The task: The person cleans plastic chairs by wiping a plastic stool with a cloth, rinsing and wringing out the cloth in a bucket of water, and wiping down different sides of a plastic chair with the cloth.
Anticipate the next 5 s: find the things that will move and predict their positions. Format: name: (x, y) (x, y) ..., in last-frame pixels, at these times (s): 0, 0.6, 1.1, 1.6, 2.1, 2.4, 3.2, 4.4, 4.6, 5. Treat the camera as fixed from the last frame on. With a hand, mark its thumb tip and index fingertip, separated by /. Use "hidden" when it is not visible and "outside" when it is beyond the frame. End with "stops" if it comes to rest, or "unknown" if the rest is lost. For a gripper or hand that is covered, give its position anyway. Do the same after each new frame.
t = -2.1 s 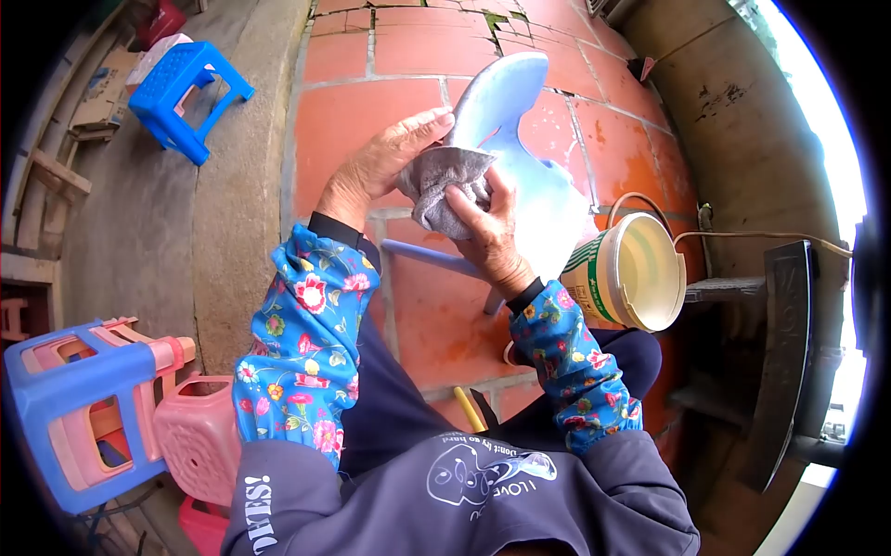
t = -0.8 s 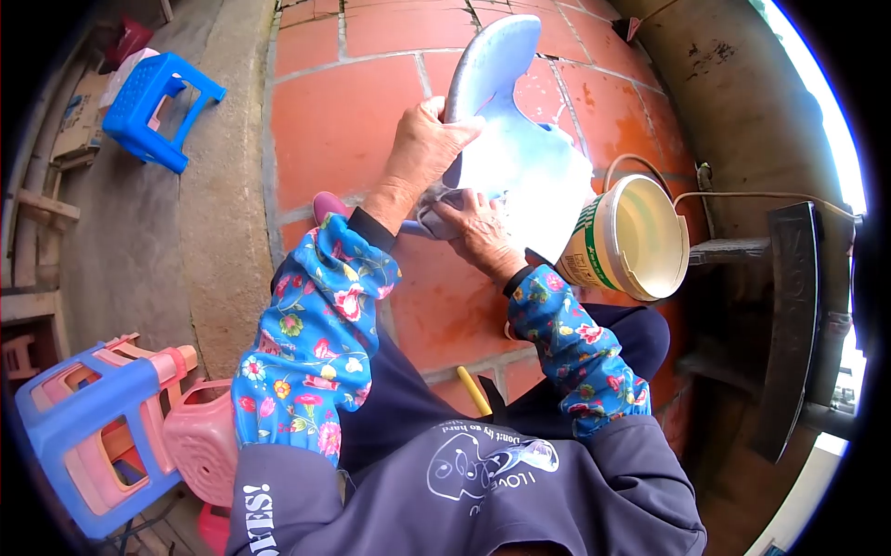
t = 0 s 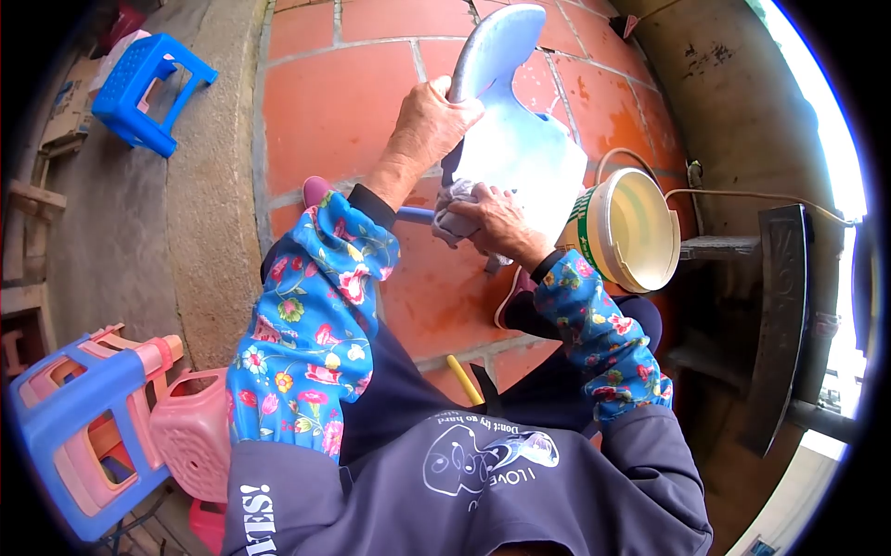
light blue plastic chair: (510, 136) (501, 135) (509, 128) (504, 144) (485, 188) (481, 186) (488, 182) (440, 229) (408, 226) (460, 225)
grey cleaning cloth: (457, 215) (485, 215) (472, 190) (518, 222) (609, 95) (598, 116) (570, 145) (542, 127) (507, 59) (511, 152)
left hand: (476, 102)/(463, 105) (475, 103)/(456, 101) (472, 114)/(446, 81) (437, 116)/(437, 94) (395, 129)/(402, 101) (388, 129)/(391, 97) (390, 100)/(385, 64) (393, 23)/(388, 40) (342, 55)/(337, 26) (425, 32)/(414, 46)
right hand: (469, 232)/(448, 205) (506, 243)/(483, 217) (492, 218)/(477, 188) (523, 239)/(524, 206) (609, 111)/(609, 85) (605, 116)/(597, 96) (569, 136)/(565, 117) (551, 140)/(544, 91) (484, 115)/(523, 45) (518, 170)/(513, 126)

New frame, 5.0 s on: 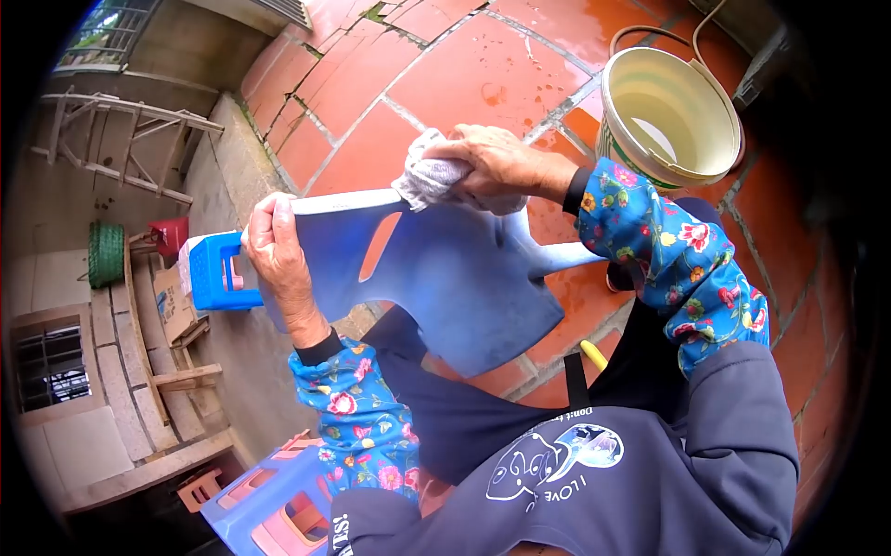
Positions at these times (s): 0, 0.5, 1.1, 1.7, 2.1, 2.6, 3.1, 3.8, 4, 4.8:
light blue plastic chair: (418, 271) (411, 274) (418, 277) (393, 288) (362, 302) (330, 317) (348, 312) (336, 305) (332, 308) (336, 323)
grey cleaning cloth: (439, 174) (408, 187) (440, 165) (427, 196) (455, 164) (482, 169) (486, 193) (501, 183) (504, 195) (494, 205)
left hand: (279, 201)/(292, 201) (276, 202)/(293, 200) (287, 206)/(289, 211) (296, 207)/(287, 208) (302, 204)/(284, 204) (287, 213)/(276, 223) (306, 179)/(293, 191) (314, 194)/(300, 210) stops
right hand: (456, 181)/(423, 155) (425, 212)/(403, 161) (449, 180)/(440, 142) (447, 205)/(428, 166) (473, 163)/(427, 137) (493, 190)/(476, 193) (493, 214)/(496, 216) (501, 192)/(488, 201) (513, 216)/(502, 221) (504, 232)/(502, 236)

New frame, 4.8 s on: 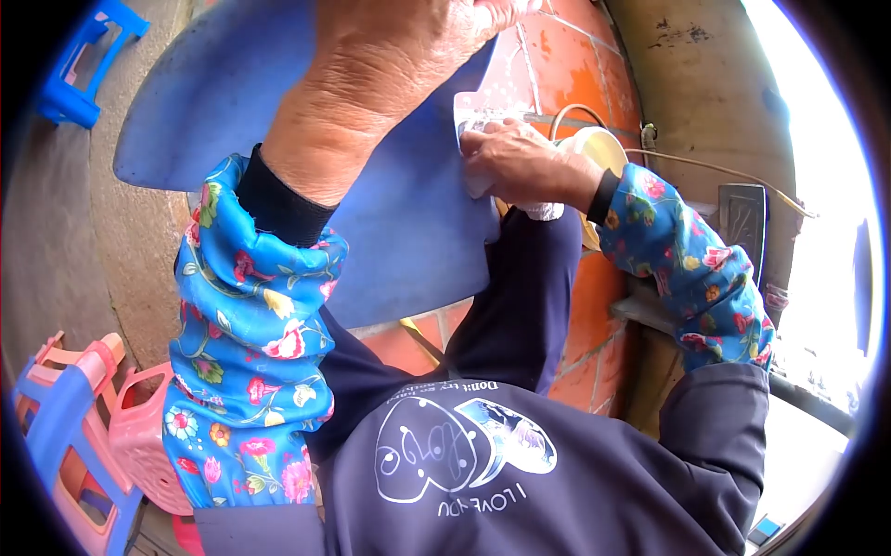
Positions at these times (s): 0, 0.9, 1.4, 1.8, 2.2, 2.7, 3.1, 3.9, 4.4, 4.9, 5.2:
light blue plastic chair: (373, 164) (497, 114) (482, 136) (375, 142) (374, 134) (365, 141) (397, 134) (407, 128) stops
grey cleaning cloth: (498, 156) (476, 133) (484, 149) (475, 146) (471, 130) (483, 140) (519, 141) (530, 174) (491, 179) (497, 193) (495, 185)
left hand: (524, 1)/outside outside outside (370, 14)/outside (416, 121)/(383, 104) (392, 99)/(370, 94) (428, 114)/(416, 112) (541, 107)/(529, 90) (464, 143)/(466, 132) (494, 136)/(487, 137) (500, 118)/(494, 115)
right hand: (485, 184)/(482, 186) (471, 135)/(470, 112) (486, 161)/(488, 137) (476, 150)/(480, 132) (478, 147)/(480, 128) (480, 151)/(485, 139) (528, 138)/(529, 128) (546, 144)/(514, 139) (498, 147)/(471, 151) (474, 165)/(472, 117) (494, 137)/(475, 137)

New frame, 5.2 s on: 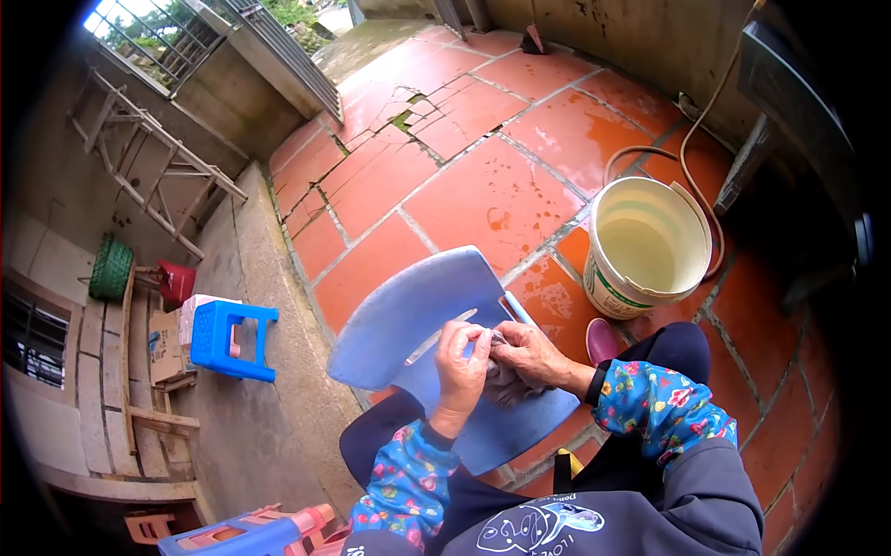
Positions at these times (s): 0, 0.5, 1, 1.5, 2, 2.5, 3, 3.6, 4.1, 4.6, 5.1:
light blue plastic chair: (452, 353) (452, 353) (452, 353) (452, 353) (452, 353) (452, 353) (452, 353) (449, 352) (450, 352) (441, 369) (415, 379)
grey cleaning cloth: (507, 378) (516, 377) (502, 383) (498, 384) (500, 379) (496, 382) (500, 383) (538, 373) (547, 370) (560, 363) (574, 396)
left hand: (486, 333)/(481, 334) (481, 335)/(516, 329) (484, 339)/(483, 326) (470, 336)/(468, 341) (454, 326)/(455, 333) (459, 332)/(459, 336) (447, 329)/(463, 329) (478, 324)/(463, 314) (488, 305)/(480, 304) (492, 322)/(482, 313) (464, 325)/(429, 308)
right hand: (490, 347)/(485, 347) (496, 335)/(495, 333) (476, 348)/(469, 348) (473, 374)/(477, 340) (485, 354)/(474, 337) (474, 351)/(472, 341) (470, 349)/(471, 348) (522, 310)/(517, 315) (549, 289)/(539, 299) (565, 279)/(554, 288) (626, 306)/(608, 317)

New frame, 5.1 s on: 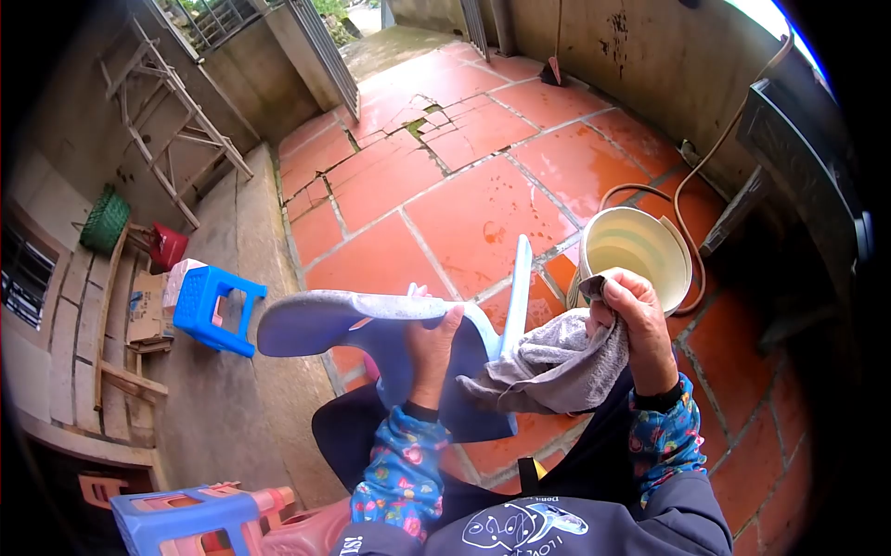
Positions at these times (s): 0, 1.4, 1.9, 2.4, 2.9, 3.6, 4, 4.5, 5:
light blue plastic chair: (404, 354) (392, 381) (376, 372) (371, 369) (373, 370) (376, 371) (385, 375) (359, 373) (374, 308)
grey cleaning cloth: (557, 364) (492, 406) (481, 413) (486, 416) (493, 418) (519, 396) (525, 384) (513, 364) (517, 337)
left hand: (458, 307)/(427, 290) (417, 327)/(404, 324) (428, 330)/(411, 329) (451, 339)/(414, 318) (457, 337)/(423, 320) (460, 338)/(433, 321) (464, 326)/(430, 314) (414, 312)/(385, 308) (417, 262)/(388, 253)
right hand: (607, 282)/(592, 292) (452, 395)/(458, 390) (459, 396)/(457, 384) (469, 399)/(469, 392) (469, 397)/(474, 393) (495, 368)/(501, 365) (498, 360)/(504, 355) (505, 315)/(508, 314) (701, 222)/(631, 133)

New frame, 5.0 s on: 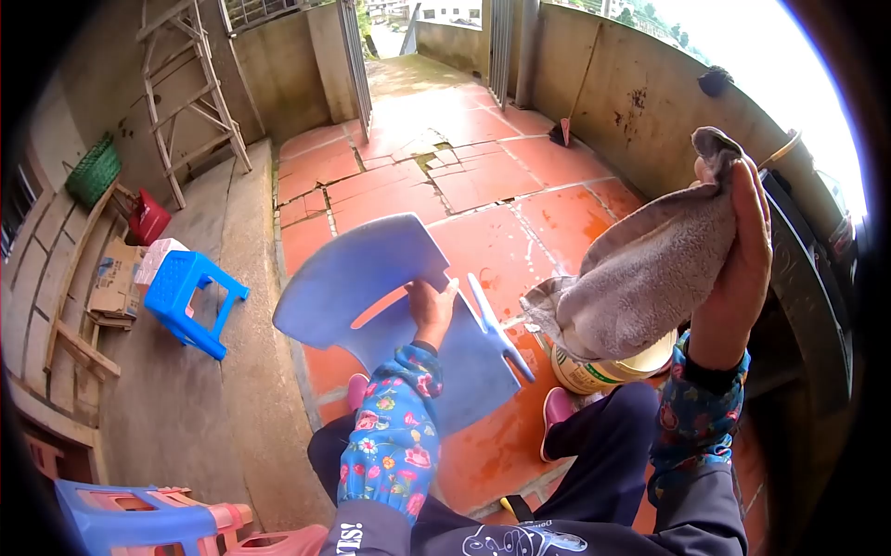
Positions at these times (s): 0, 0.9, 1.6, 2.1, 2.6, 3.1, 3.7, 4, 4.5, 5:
light blue plastic chair: (404, 320) (423, 313) (423, 313) (417, 316) (416, 321) (424, 320) (421, 318) (422, 320) (416, 320) (400, 348)
grey cleaning cloth: (643, 271) (478, 378) (498, 335) (468, 366) (468, 328) (455, 384) (457, 366) (522, 337) (527, 359) (508, 385)
left hand: (452, 282)/(425, 269) (481, 349)/(471, 324) (467, 339)/(473, 328) (422, 382)/(390, 376) (414, 393)/(401, 383) (414, 398)/(401, 385) (414, 393)/(398, 381) (415, 388)/(399, 375) (512, 320)/(499, 310) (488, 342)/(480, 334)
right hand: (738, 187)/(709, 155) (498, 349)/(497, 326) (530, 278)/(526, 281) (457, 380)/(463, 337) (458, 333)/(452, 320) (457, 405)/(445, 390) (449, 382)/(444, 370) (523, 349)/(524, 333) (534, 349)/(537, 342) (509, 387)/(505, 370)

